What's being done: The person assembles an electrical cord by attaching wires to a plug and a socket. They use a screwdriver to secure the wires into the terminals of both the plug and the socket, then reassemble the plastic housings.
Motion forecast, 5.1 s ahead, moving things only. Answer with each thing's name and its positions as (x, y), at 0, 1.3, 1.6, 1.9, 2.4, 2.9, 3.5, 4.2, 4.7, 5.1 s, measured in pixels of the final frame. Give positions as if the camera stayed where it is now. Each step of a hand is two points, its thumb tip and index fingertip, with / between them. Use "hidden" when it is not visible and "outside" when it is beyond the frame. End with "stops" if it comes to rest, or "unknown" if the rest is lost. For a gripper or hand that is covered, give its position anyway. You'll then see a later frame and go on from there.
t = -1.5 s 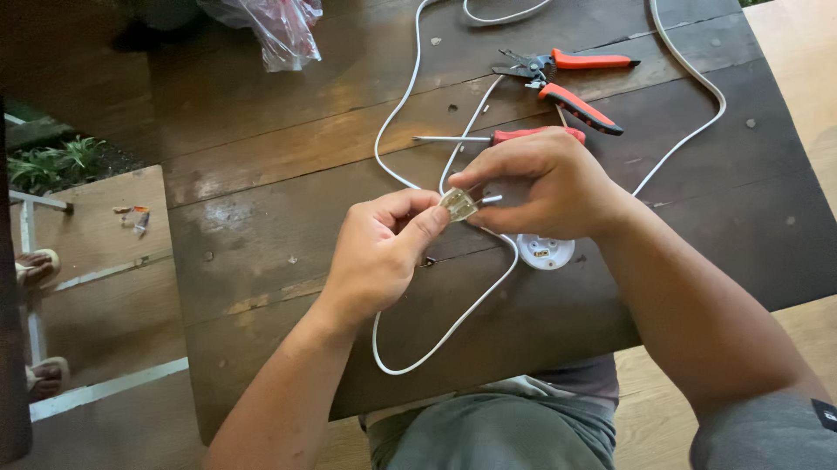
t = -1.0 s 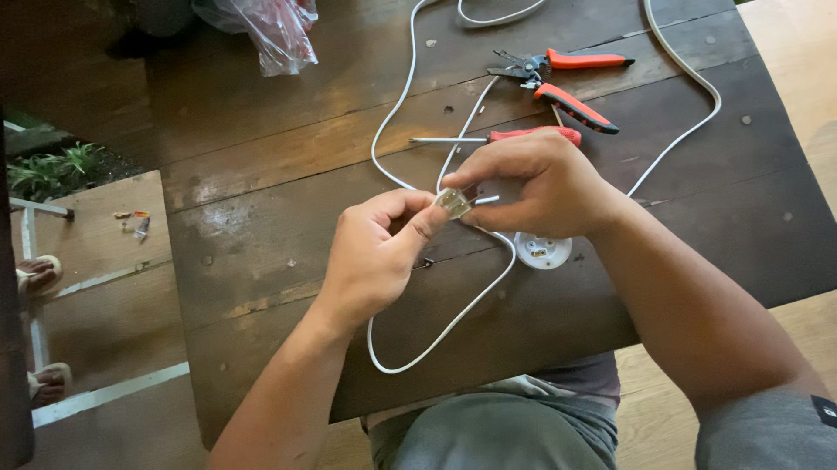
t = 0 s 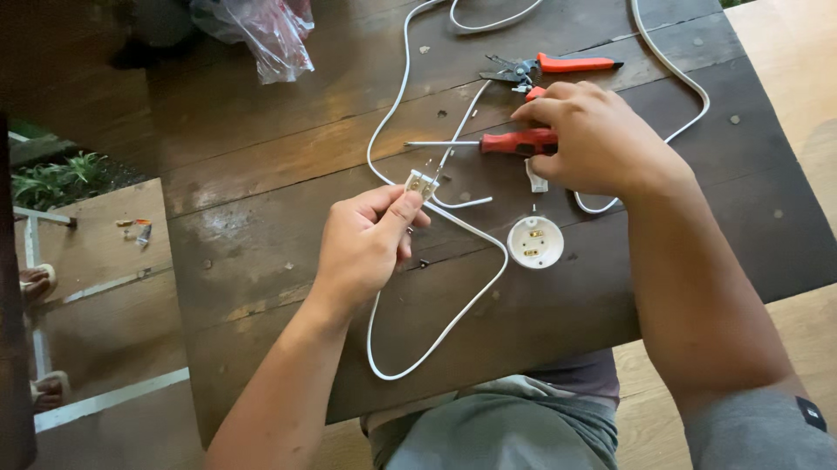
white plug body with metal prongs: (420, 185) (439, 203) (436, 201) (437, 205) (441, 202) (440, 202) (440, 212) (411, 187) (430, 205) (431, 204)
red-handled screwdriver: (497, 144) (497, 144) (497, 144) (497, 144) (497, 144) (497, 144) (497, 144) (496, 134) (585, 130) (543, 154)
long white electrical cord: (388, 377) (373, 364) (374, 359) (375, 357) (376, 350) (375, 349) (389, 383) (390, 389) (404, 406) (402, 403)
left hand: (418, 195)/(426, 217) (421, 210)/(406, 206) (421, 208)/(407, 208) (424, 213)/(410, 212) (412, 225)/(427, 203) (411, 230)/(431, 204) (437, 220)/(437, 208) (403, 191)/(403, 207) (424, 203)/(422, 226) (420, 202)/(421, 224)
right hand: (534, 165)/(519, 116) (463, 220)/(453, 193) (460, 216)/(449, 193) (458, 217)/(450, 189) (455, 206)/(449, 189) (450, 206)/(445, 193) (452, 223)/(442, 208) (543, 145)/(524, 115) (601, 151)/(729, 53) (557, 173)/(665, 69)

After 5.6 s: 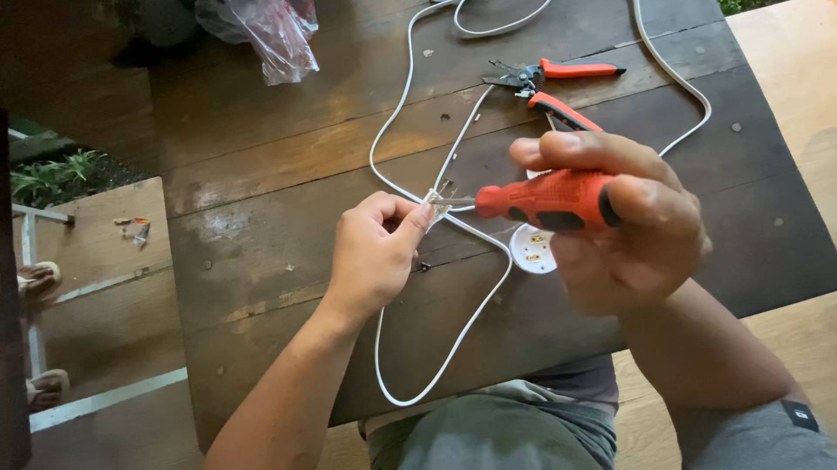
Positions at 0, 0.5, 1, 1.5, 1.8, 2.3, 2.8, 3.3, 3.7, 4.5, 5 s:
white plug body with metal prongs: (434, 206) (441, 210) (438, 206) (440, 207) (439, 210) (445, 196) (467, 225) (473, 224) (475, 233) (393, 173) (354, 151)
red-handled screwdriver: (523, 201) (530, 206) (531, 198) (552, 210) (560, 215) (629, 130) (531, 219) (537, 210) (524, 219) (699, 104) (484, 197)
long white electrical cord: (403, 403) (405, 403) (403, 397) (403, 393) (406, 389) (397, 385) (390, 385) (381, 364) (383, 372) (373, 366) (377, 364)
left hand: (428, 207)/(425, 220) (432, 212)/(428, 224) (430, 207)/(430, 218) (432, 212)/(431, 220) (430, 213)/(431, 221) (421, 203)/(426, 179) (433, 233)/(431, 198) (439, 237)/(447, 241) (457, 245)/(469, 256) (394, 193)/(399, 170) (361, 154)/(379, 141)
right hand: (527, 249)/(610, 198) (529, 252)/(618, 208) (519, 221)/(604, 185) (531, 253)/(653, 223) (532, 259)/(660, 231) (577, 155)/(598, 92) (481, 246)/(468, 201) (488, 250)/(476, 197) (485, 258)/(464, 215) (676, 211)/(746, 119) (499, 218)/(494, 183)

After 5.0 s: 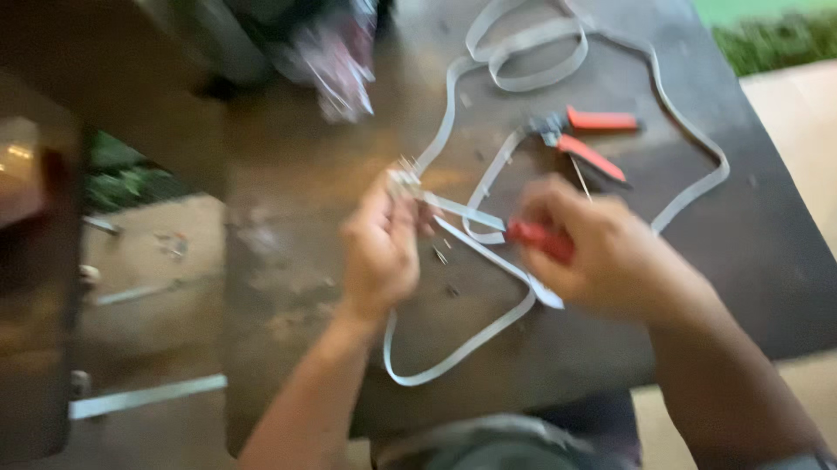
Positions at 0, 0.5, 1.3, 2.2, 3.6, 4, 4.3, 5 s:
red-handled screwdriver: (521, 234) (516, 240) (510, 242) (538, 204) (517, 228) (514, 226) (506, 228) (505, 235)
long white electrical cord: (407, 381) (414, 374) (407, 357) (404, 384) (403, 370) (404, 368) (402, 362) (401, 359)
left hand: (411, 188)/(425, 178) (416, 195)/(407, 164) (408, 193)/(395, 162) (413, 195)/(431, 194) (409, 196)/(413, 181) (410, 198)/(409, 180) (407, 194)/(401, 169) (403, 193)/(398, 164)
right hand: (530, 255)/(527, 223) (519, 261)/(517, 224) (514, 265)/(514, 233) (546, 226)/(540, 188) (535, 248)/(526, 211) (528, 249)/(524, 213) (521, 238)/(513, 211) (514, 247)/(512, 228)

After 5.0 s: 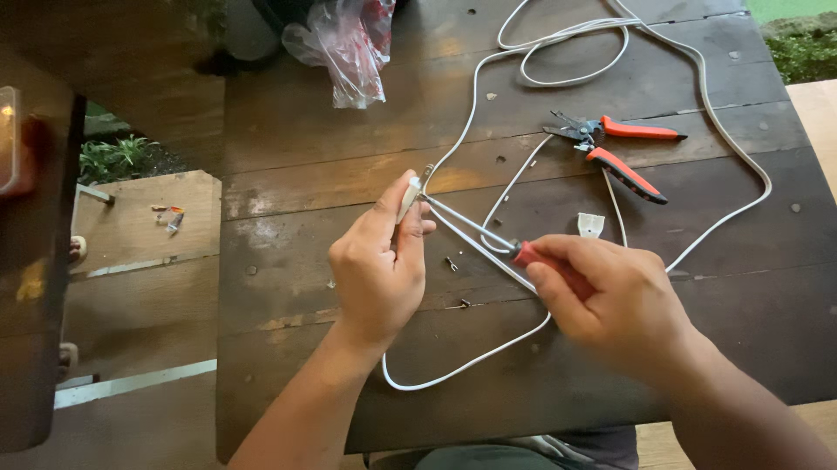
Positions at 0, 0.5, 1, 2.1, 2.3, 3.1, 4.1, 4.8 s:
red-handled screwdriver: (524, 253) (537, 265) (541, 272) (536, 282) (538, 278) (530, 279) stops
right hand: (534, 268)/(533, 246) (527, 262)/(527, 242) (519, 259)/(524, 238) (516, 276)/(541, 255) (513, 269)/(529, 254) (511, 267)/(515, 252) (508, 278)/(517, 257) (512, 279)/(513, 270)

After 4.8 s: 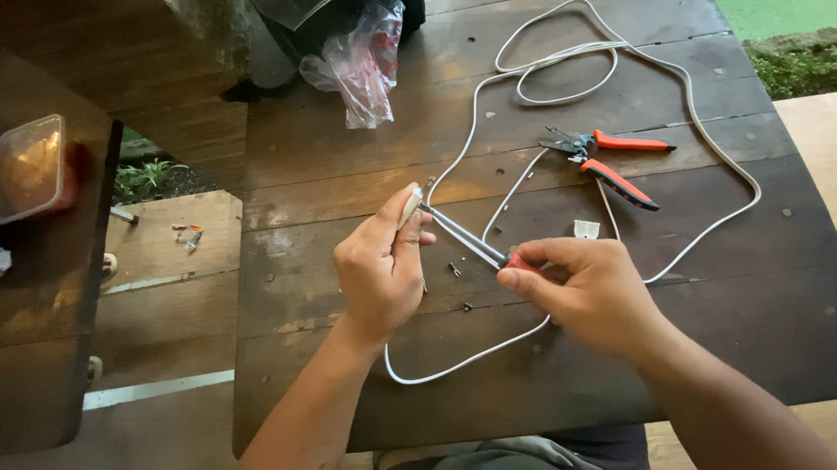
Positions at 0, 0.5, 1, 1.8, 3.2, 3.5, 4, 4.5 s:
white plug body with metal prongs: (412, 204) (423, 201) (438, 235) (464, 254) (442, 220) (453, 222) (497, 258) (489, 237)
red-handled screwdriver: (514, 264) (590, 187) (559, 196) (551, 211) stops
white plastic plug cover: (586, 230) (586, 230) (586, 230) (573, 237) (548, 213) (555, 206) (561, 207) (541, 222)
long white electrical cord: (405, 381) (405, 390) (424, 433) (442, 451) (418, 411) (414, 404) (409, 385) (418, 411)
left hand: (417, 209)/(415, 183) (427, 211)/(429, 184) (441, 242)/(452, 221) (454, 240)/(466, 240) (434, 233)/(440, 197) (445, 234)/(441, 200) (483, 278)/(487, 275) (479, 246)/(474, 238)
right hand: (510, 278)/(512, 271) (592, 200)/(594, 179) (560, 200)/(553, 192) (574, 240)/(588, 228) (569, 200)/(562, 182) (577, 192)/(571, 174) (579, 189)/(573, 171) (559, 213)/(557, 198)

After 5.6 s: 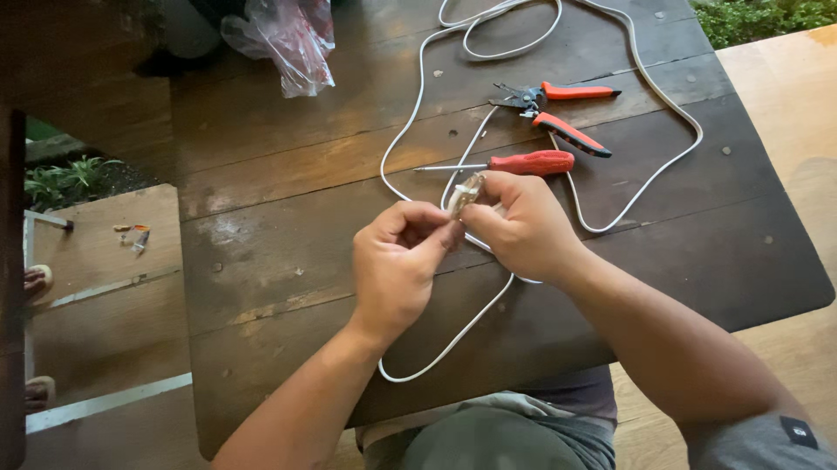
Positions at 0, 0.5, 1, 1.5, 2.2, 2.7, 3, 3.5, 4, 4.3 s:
white plug body with metal prongs: (462, 198) (463, 199) (458, 199) (454, 200) (454, 215) stops
long white electrical cord: (395, 380) (395, 380) (395, 378) (394, 378) (394, 388) stops
left hand: (452, 225)/(448, 217) (453, 225)/(450, 221) (448, 223)/(444, 218) (442, 220)/(438, 214) (450, 230)/(444, 216) (449, 228)/(458, 228) stops
right hand: (464, 211)/(453, 215) (470, 212)/(458, 213) (466, 217)/(458, 216) (477, 220)/(464, 195) (466, 237)/(452, 197) (465, 238)/(451, 202) (463, 242)/(448, 203) (461, 241)/(448, 203) (478, 200)/(456, 207) (471, 204)/(455, 203)

